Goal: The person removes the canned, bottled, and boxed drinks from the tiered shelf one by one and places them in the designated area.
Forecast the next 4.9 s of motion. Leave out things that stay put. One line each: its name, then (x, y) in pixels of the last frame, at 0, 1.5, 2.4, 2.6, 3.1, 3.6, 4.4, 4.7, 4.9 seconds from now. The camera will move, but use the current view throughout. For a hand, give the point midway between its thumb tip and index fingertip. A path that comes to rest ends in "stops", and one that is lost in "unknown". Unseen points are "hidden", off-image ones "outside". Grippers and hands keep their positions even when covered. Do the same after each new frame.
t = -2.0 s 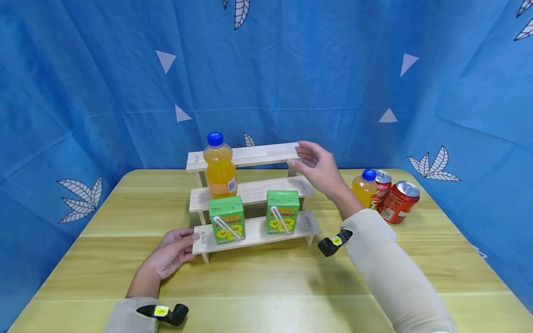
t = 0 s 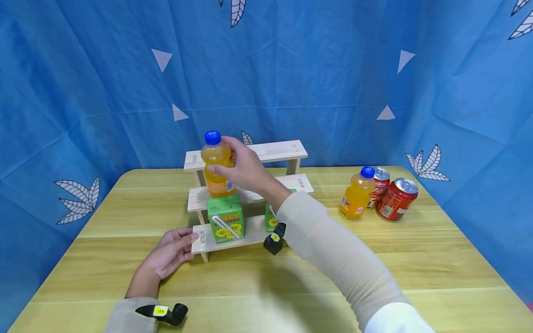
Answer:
orange soda bottle with blue cap: (217, 167) (242, 165) (277, 160) (286, 160) (310, 164) (340, 176) (374, 204) (384, 210) (388, 210)
right hand: (217, 153) (243, 148) (279, 145) (289, 145) (313, 148) (344, 159) (380, 188) (390, 193) (395, 194)

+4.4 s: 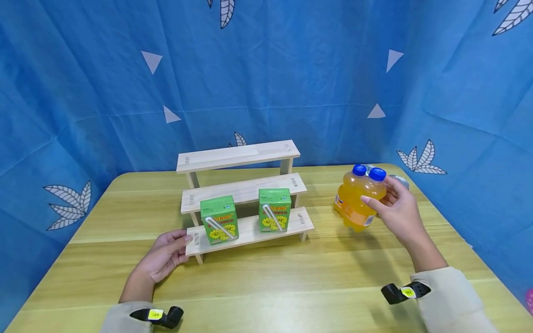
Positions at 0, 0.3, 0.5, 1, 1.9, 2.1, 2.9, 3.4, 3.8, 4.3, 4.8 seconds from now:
orange soda bottle with blue cap: (366, 200) (376, 205) (380, 205) stops
right hand: (372, 184) (382, 190) (387, 190) (391, 192) (393, 196) (399, 196) (392, 184) (356, 183) (330, 188) (302, 194) (285, 197)

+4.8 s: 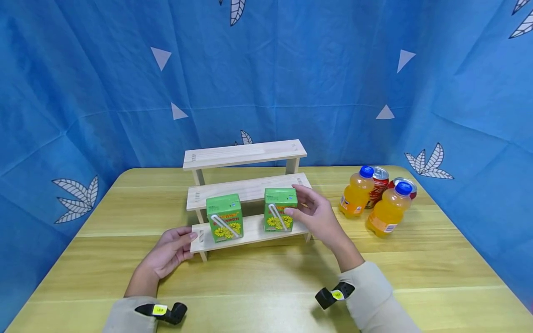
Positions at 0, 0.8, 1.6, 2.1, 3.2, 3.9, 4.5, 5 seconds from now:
green drink carton with straw: (281, 210) (281, 209) (293, 208) (312, 207) (343, 210) (344, 214) stops
right hand: (291, 197) (289, 197) (302, 196) (322, 192) (353, 197) (353, 203) (356, 203) (359, 200)

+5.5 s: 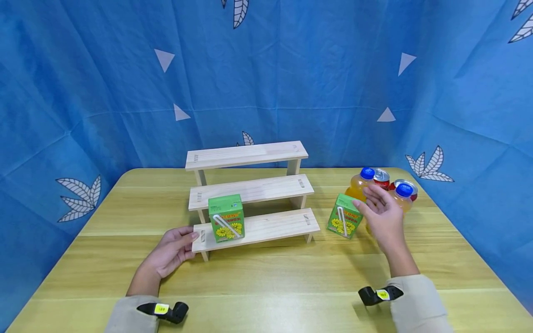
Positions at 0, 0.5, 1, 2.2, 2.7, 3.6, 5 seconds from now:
green drink carton with straw: (227, 218) (227, 218) (227, 218) (227, 218) (227, 218) (227, 218) (256, 219)
right hand: (361, 191) (344, 183) (321, 186) (268, 200) (250, 204) (236, 207) (266, 211)

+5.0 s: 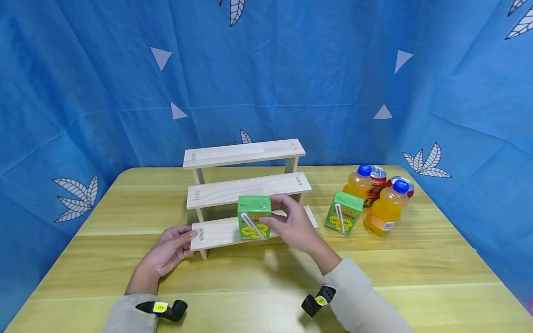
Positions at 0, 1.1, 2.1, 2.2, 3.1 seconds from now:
green drink carton with straw: (254, 217) (299, 223) (338, 230) (344, 231) (372, 234)
right hand: (264, 210) (312, 216) (350, 224) (355, 226) (385, 229)

